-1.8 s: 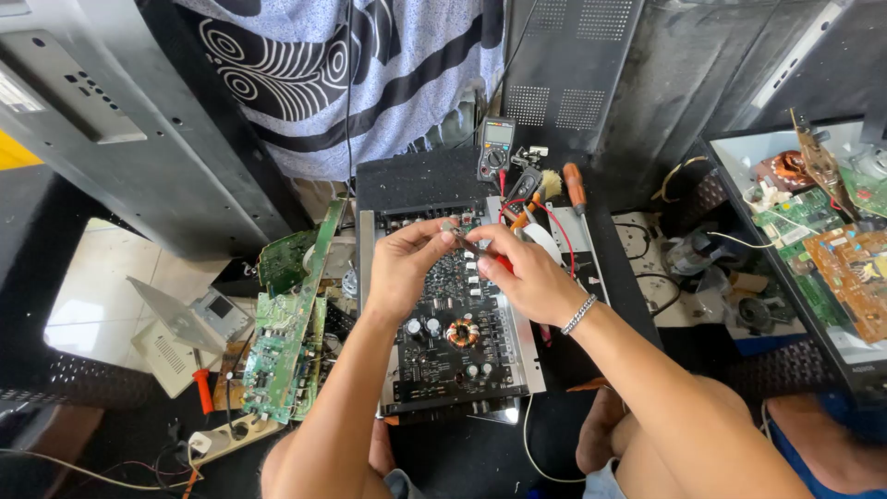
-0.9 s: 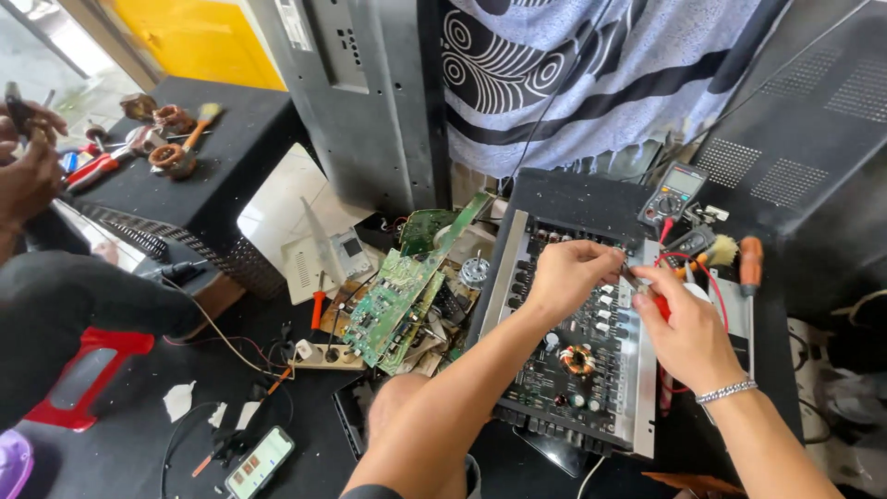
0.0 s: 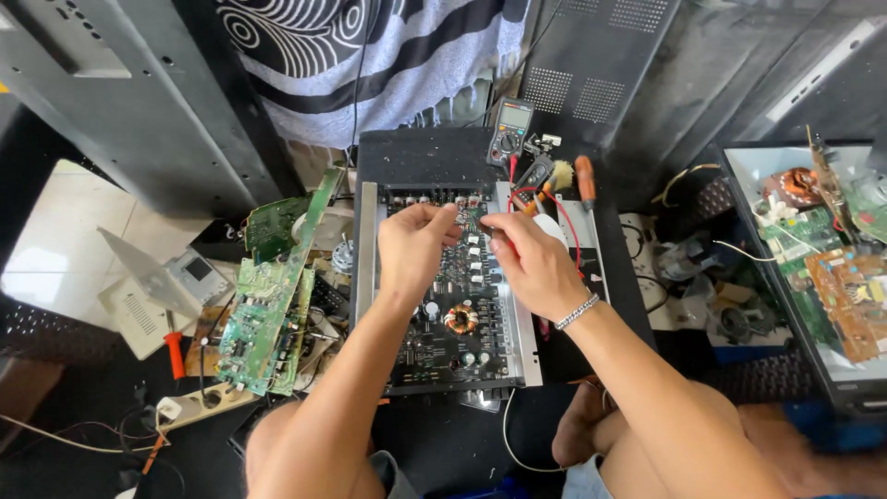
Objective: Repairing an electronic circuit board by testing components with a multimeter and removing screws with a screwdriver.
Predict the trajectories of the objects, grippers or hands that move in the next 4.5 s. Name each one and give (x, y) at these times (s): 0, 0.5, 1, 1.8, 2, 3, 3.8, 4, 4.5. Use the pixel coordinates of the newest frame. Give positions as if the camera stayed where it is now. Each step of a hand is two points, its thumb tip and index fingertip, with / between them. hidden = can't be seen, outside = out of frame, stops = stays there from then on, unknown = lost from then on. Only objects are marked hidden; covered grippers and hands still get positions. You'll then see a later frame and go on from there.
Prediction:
red utility knife: (507, 247) (577, 274) (575, 274) (570, 281) (570, 286) (574, 276) (575, 268) stops

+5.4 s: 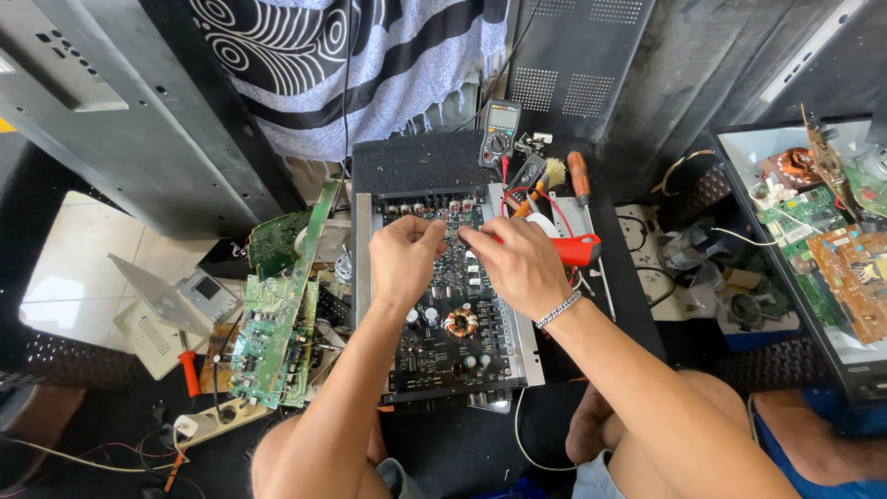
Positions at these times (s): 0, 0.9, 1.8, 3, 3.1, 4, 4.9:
red utility knife: (565, 249) (568, 273) (512, 259) (573, 268) (572, 267) hidden hidden
small electronic component with wire leads: (450, 227) (450, 222) (456, 215) (467, 231) stops
left hand: (438, 226)/(443, 236) (441, 217)/(448, 233) (446, 214)/(454, 220) (459, 223)/(461, 231) stops
right hand: (478, 245)/(463, 232) (480, 247)/(451, 228) (501, 229)/(480, 216) (482, 234)/(485, 247) stops

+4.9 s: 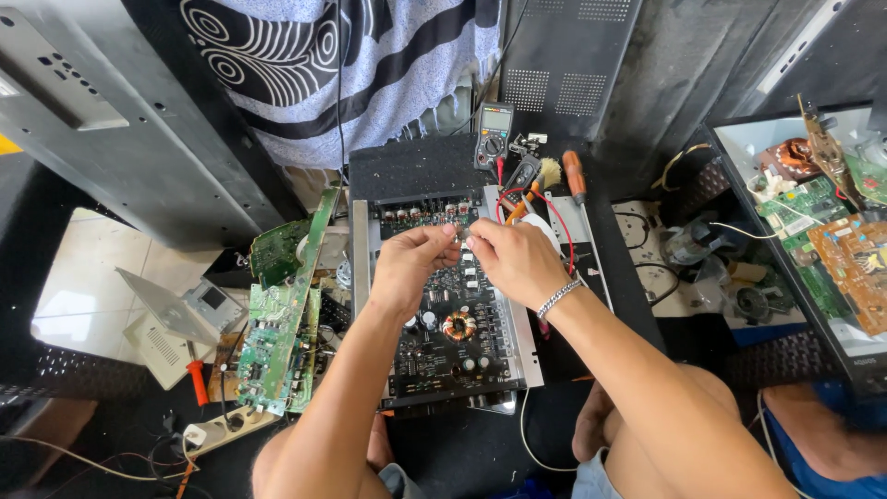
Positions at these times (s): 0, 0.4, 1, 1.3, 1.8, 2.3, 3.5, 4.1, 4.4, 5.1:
red utility knife: hidden hidden hidden hidden hidden (501, 313) (499, 294) (505, 292) (502, 284) (499, 235)
small electronic component with wire leads: (462, 237) (460, 238) (461, 236) (460, 236) (457, 237) (460, 223) (466, 218) (475, 225) (469, 220) (465, 216)
left hand: (453, 225)/(456, 234) (453, 226)/(455, 235) (452, 225)/(455, 235) (450, 225)/(453, 235) (448, 223)/(451, 233) (454, 217)/(455, 219) (461, 220)/(463, 228) (469, 227)/(463, 248) (459, 223)/(456, 244) (458, 213)/(463, 205)
right hand: (476, 238)/(477, 249) (477, 240)/(480, 253) (475, 240)/(476, 254) (475, 241)/(476, 259) (471, 247)/(472, 257) (457, 245)/(461, 250) (483, 216)/(481, 229) (478, 224)/(475, 232) (481, 208)/(483, 219) (470, 228)/(469, 223)

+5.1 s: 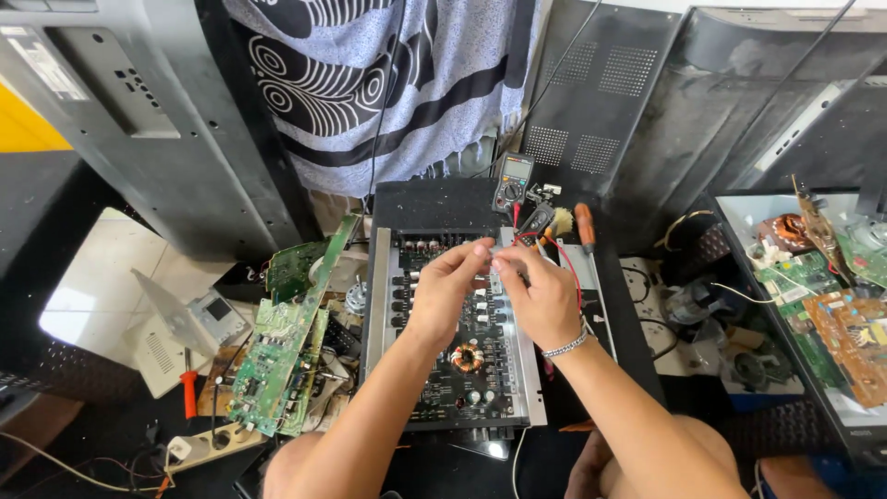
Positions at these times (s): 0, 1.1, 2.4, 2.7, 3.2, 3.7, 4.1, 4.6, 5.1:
red utility knife: (523, 272) (520, 255) (597, 296) (597, 297) (597, 298) (595, 294) (590, 291) (591, 294) (591, 301)
left hand: (486, 247)/(490, 241) (476, 253)/(485, 246) (475, 260)/(477, 263) (475, 260)/(477, 264) (476, 260)/(478, 264) (472, 259)/(475, 262) (470, 259)/(476, 267) (467, 256)/(472, 264) (465, 255)/(469, 260)
right hand: (496, 262)/(495, 257) (522, 256)/(519, 252) (504, 265)/(495, 263) (504, 263)/(495, 262) (502, 265)/(493, 262) (502, 265)/(491, 261) (498, 267)/(487, 263) (500, 267)/(489, 263) (503, 262)/(497, 261)

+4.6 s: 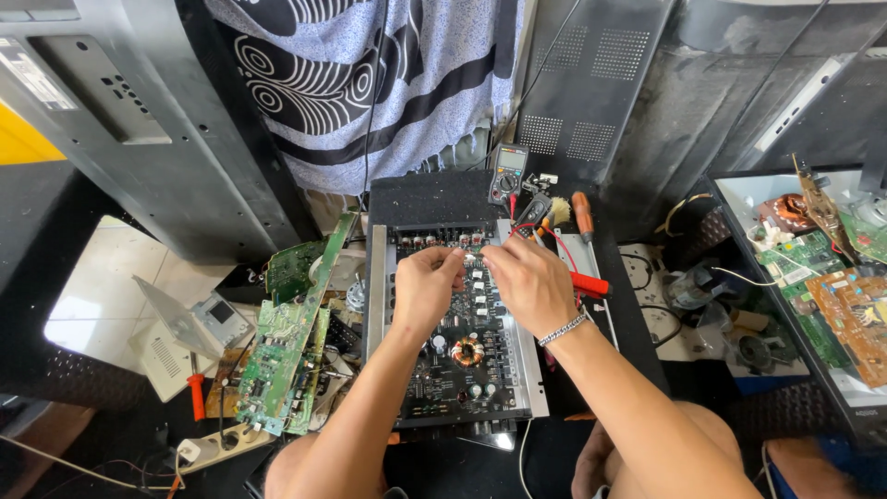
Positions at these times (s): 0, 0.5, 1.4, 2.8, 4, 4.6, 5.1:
red utility knife: (585, 284) (585, 291) (580, 294) (528, 321) (593, 295) stops
left hand: (458, 251)/(464, 258) (456, 250)/(461, 254) (457, 252)/(462, 258) (476, 255)/(478, 248) stops

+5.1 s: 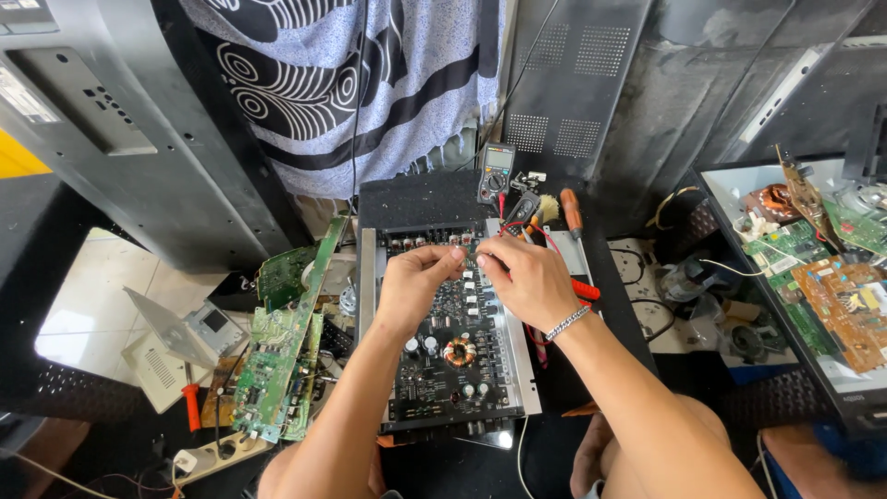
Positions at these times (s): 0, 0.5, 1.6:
red utility knife: (582, 290) (517, 266) (529, 252)
left hand: (459, 251)/(462, 251) (457, 252)/(454, 260) (439, 261)/(431, 259)
right hand: (484, 256)/(478, 258) (527, 220)/(517, 222) (514, 269)/(532, 237)

